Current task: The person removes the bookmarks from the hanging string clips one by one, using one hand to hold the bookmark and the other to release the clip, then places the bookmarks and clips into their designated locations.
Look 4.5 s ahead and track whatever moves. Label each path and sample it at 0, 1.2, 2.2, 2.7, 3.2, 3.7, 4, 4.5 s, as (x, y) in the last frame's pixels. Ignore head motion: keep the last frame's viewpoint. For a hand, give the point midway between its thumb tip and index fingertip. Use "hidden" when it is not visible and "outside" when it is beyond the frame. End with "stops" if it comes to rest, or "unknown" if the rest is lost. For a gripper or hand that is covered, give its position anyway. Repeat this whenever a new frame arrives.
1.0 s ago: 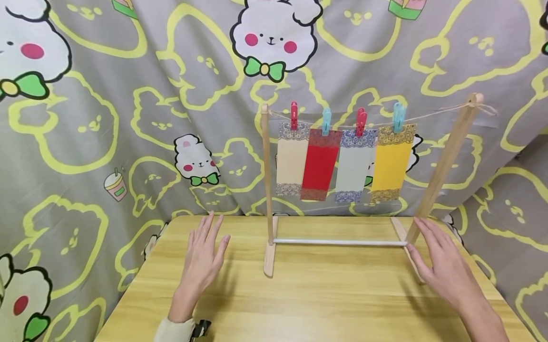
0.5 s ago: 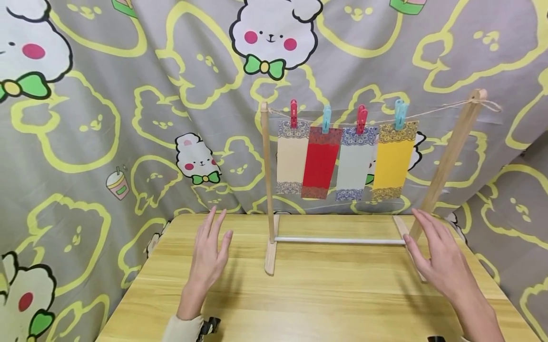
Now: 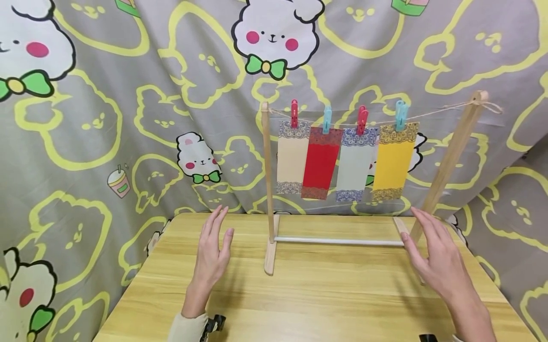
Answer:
left hand: (229, 220) (237, 217) (250, 211) (258, 206) (262, 203) (263, 200) (264, 199) (268, 196)
right hand: (411, 223) (400, 220) (370, 211) (364, 207) (357, 204) (350, 199) (349, 196) (345, 195)

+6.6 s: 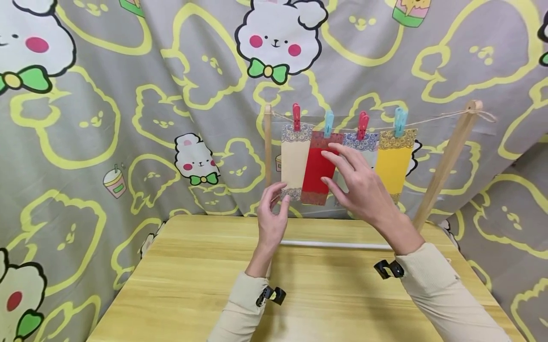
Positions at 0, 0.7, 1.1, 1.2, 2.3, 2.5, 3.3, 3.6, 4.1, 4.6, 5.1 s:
left hand: (288, 191) (282, 203) (280, 202) (278, 202) (274, 203) (271, 202) stops
right hand: (325, 169) (320, 156) (316, 147) (315, 144) (312, 110) (310, 108) (298, 103) (295, 102) (296, 105) stops

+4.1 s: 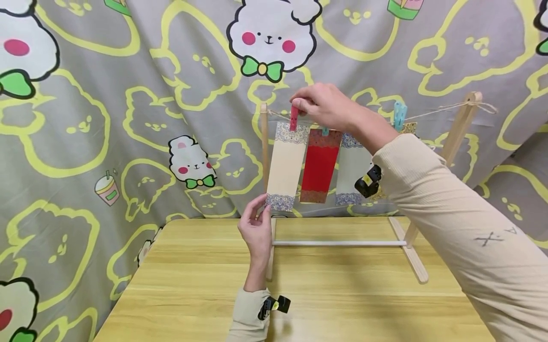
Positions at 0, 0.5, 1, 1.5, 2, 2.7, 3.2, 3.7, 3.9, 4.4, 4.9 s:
red clothespin: (294, 117) (294, 118) (293, 118) (295, 115) (292, 108) (299, 101) (312, 96) (322, 103) (326, 107) (336, 115) (349, 117)
left hand: (268, 202) (268, 202) (268, 202) (269, 203) (269, 203) (272, 204) (272, 206) (273, 207) (273, 208) (279, 210) (281, 212)
right hand: (292, 103) (292, 105) (293, 106) (294, 100) (294, 92) (303, 84) (316, 79) (327, 86) (332, 92) (342, 103) (358, 105)

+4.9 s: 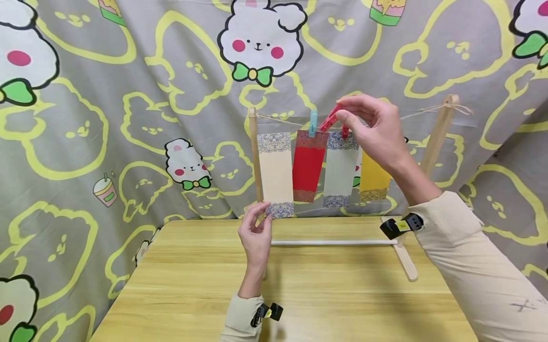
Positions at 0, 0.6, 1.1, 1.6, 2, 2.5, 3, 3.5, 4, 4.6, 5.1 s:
cream bookmark with patterned ends: (277, 177) (272, 179) (268, 177) (259, 178) (251, 183) (246, 187) (241, 190) (238, 191) (234, 192) (232, 197) (232, 199)
red clothespin: (330, 120) (340, 135) (344, 145) (350, 158) (355, 169) (364, 182) (367, 191) (370, 202) (373, 209) (375, 212) (386, 214)
left hand: (271, 211) (266, 215) (260, 211) (250, 212) (244, 217) (240, 221) (235, 223) (237, 224) (232, 225) (229, 226) (227, 227)
right hand: (339, 108) (351, 125) (355, 137) (363, 151) (369, 164) (377, 178) (381, 189) (384, 200) (387, 208) (390, 211) (401, 212)

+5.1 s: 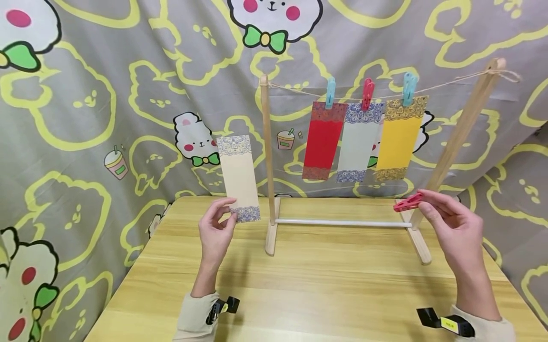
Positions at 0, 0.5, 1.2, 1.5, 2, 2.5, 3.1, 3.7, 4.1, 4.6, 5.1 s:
cream bookmark with patterned ends: (240, 180) (234, 181) (233, 183) (233, 185) (234, 187) (236, 189) (235, 192) (238, 196) (240, 199) (241, 202) (242, 204)
red clothespin: (408, 202) (411, 204) (408, 207) (409, 208) (409, 213) (408, 215) (407, 219) (405, 222) (404, 225) (404, 230) (402, 234)
left hand: (234, 209) (230, 208) (227, 209) (227, 210) (228, 211) (230, 214) (230, 214) (231, 218) (234, 220) stops
right hand: (426, 202) (428, 202) (423, 205) (421, 207) (423, 209) (420, 212) (419, 216) (416, 219) (417, 221) (415, 224) (412, 227)

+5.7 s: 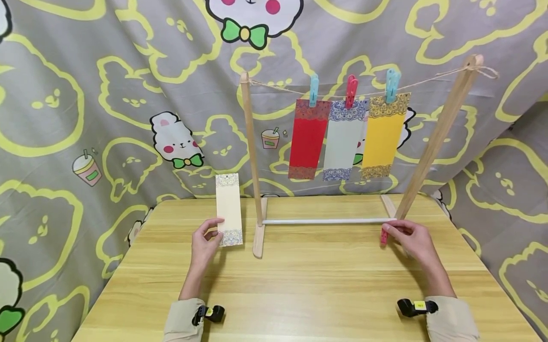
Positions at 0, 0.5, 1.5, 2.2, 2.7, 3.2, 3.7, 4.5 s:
cream bookmark with patterned ends: (229, 210) (231, 212) (234, 219) (238, 224) (239, 227) stops
red clothespin: (384, 236) (383, 239) (374, 245) stops
left hand: (221, 229) (223, 232) (225, 236) (228, 240) (229, 242) (231, 244) (231, 244) (231, 239)
right hand: (389, 226) (385, 231) (375, 236) stops

